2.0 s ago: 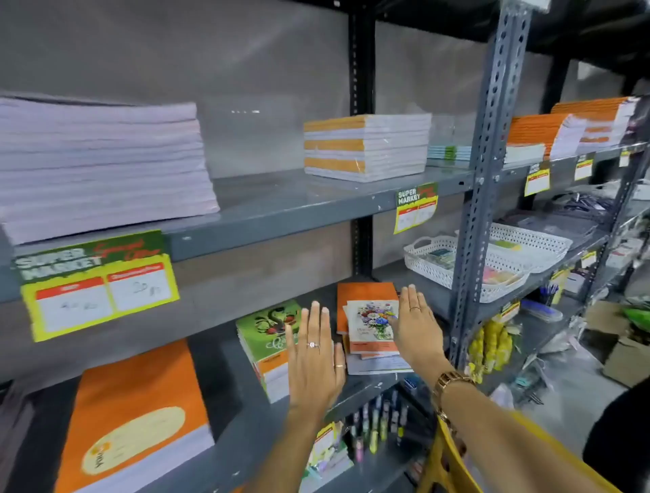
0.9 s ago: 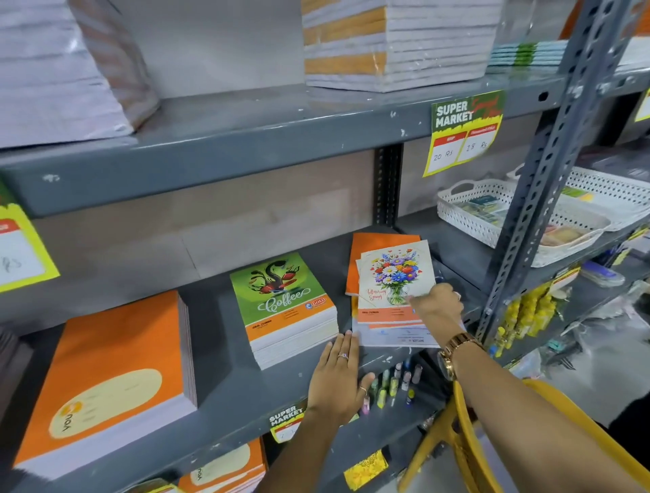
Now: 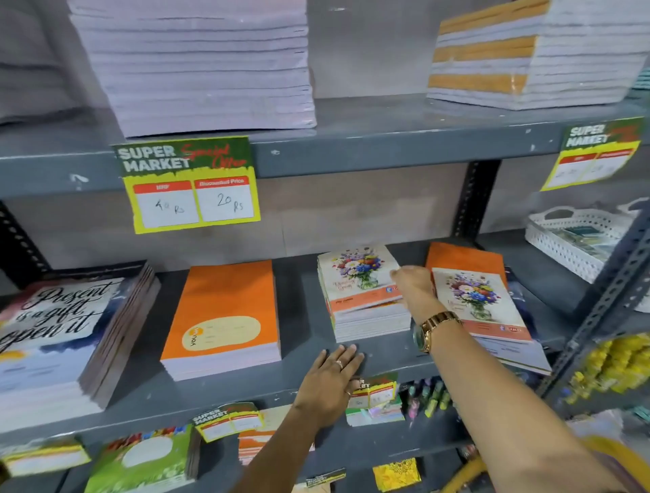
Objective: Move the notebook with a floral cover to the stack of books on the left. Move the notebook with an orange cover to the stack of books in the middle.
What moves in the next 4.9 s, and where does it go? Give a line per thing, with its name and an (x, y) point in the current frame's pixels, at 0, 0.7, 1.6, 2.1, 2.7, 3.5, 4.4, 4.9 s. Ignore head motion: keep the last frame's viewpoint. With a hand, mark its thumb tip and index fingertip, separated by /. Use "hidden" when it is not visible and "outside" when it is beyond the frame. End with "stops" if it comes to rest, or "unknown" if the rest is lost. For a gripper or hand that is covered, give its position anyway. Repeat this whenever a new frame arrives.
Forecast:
white notebook with floral cover: (477, 303) (479, 299) (481, 281) (417, 235) (359, 279) stops
orange notebook with cream label: (466, 265) (466, 265) (466, 265) (466, 265) (466, 265) (466, 265) (495, 268) (492, 269)
left hand: (356, 372)/(362, 344) (387, 367)/(387, 339) (423, 369)/(418, 334) (360, 372)/(352, 337) (353, 383)/(346, 343) (447, 351)/(435, 335) (445, 293)/(430, 278) (454, 285)/(437, 273)
right hand: (395, 275)/(395, 277) (461, 300)/(486, 302) (511, 288)/(527, 287) (461, 240)/(461, 237) (393, 276)/(411, 276) (497, 306)/(504, 319) (496, 305)/(508, 314) (520, 315)/(523, 310)

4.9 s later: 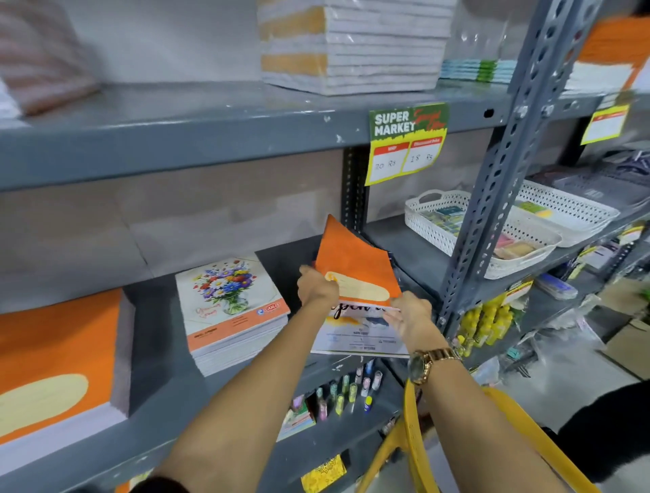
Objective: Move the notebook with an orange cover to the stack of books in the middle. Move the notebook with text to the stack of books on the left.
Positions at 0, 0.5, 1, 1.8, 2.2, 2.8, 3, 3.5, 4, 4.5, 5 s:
orange notebook with cream label: (355, 265) (236, 267) (26, 357) (28, 381) stops
notebook with 'Present is a gift, open it' cover: (357, 316) (357, 316) (357, 316) (357, 316) (357, 316) (357, 299) (357, 298) (347, 266) (181, 281) outside outside
left hand: (328, 286)/(313, 275) (209, 302)/(197, 290) outside (58, 387)/(50, 361) (255, 334)/(257, 315) (341, 336)/(308, 323) (347, 340)/(309, 328) (316, 310)/(297, 289) (137, 335)/(100, 317) outside outside
right hand: (391, 305)/(396, 298) (293, 295)/(302, 281) (97, 378)/(108, 357) (205, 347)/(213, 323) (351, 328)/(358, 311) (385, 329)/(403, 341) (392, 327)/(410, 329) (391, 297)/(407, 295) (235, 309)/(257, 303) outside outside

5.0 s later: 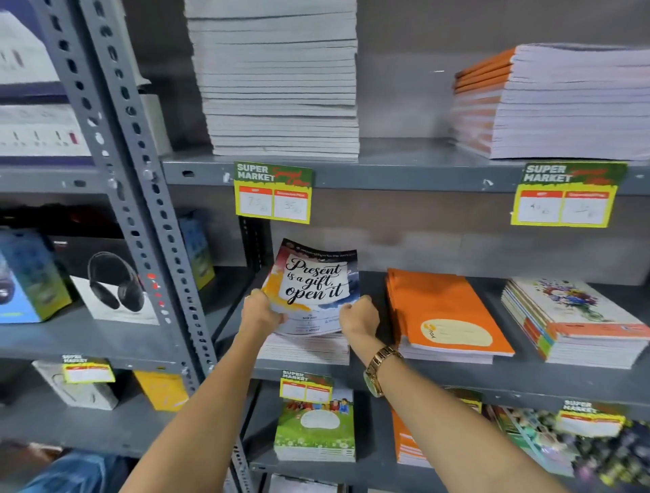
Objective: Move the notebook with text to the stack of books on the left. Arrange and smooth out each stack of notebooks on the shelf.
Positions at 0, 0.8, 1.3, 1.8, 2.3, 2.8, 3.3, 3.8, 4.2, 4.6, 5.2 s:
left hand: (288, 318)/(264, 303) (278, 330)/(273, 310) (276, 327)/(277, 304) (276, 326)/(276, 305) (277, 328)/(276, 308) (331, 331)/(322, 322) (435, 341)/(412, 343) (423, 333)/(418, 311) (421, 330)/(416, 308) (417, 332)/(417, 308) (435, 333)/(417, 315)
right hand: (350, 305)/(358, 305) (323, 331)/(321, 310) (328, 327)/(322, 307) (330, 339)/(327, 334) (331, 334)/(326, 319) (409, 328)/(410, 317) (479, 343)/(475, 343) (470, 339)/(463, 318) (468, 337)/(462, 315) (467, 339)/(461, 317) (487, 335)/(471, 313)

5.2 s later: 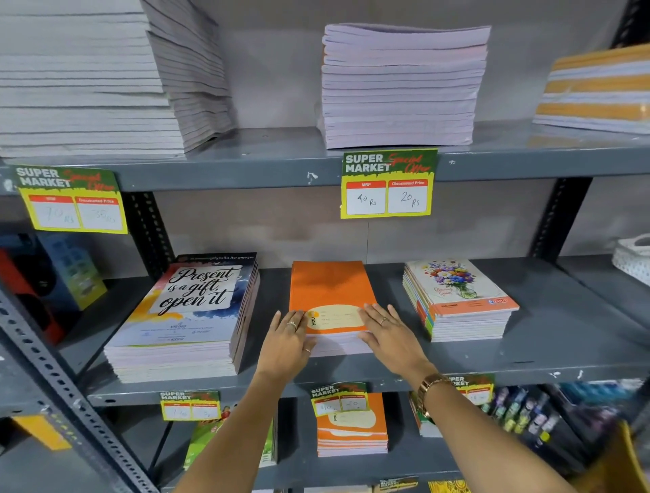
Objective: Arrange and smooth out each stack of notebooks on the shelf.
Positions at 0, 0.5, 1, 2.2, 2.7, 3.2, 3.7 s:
left hand: (319, 330)/(308, 312) (385, 312)/(379, 289) (452, 314)/(443, 287) (443, 311)/(444, 282) (446, 308)/(445, 283) (445, 306)/(445, 282) (441, 324)/(429, 288)
right hand: (360, 328)/(359, 304) (455, 311)/(455, 290) (493, 308)/(490, 290) (483, 307)/(481, 288) (488, 308)/(481, 283) (489, 339)/(481, 309) (493, 312)/(489, 283)

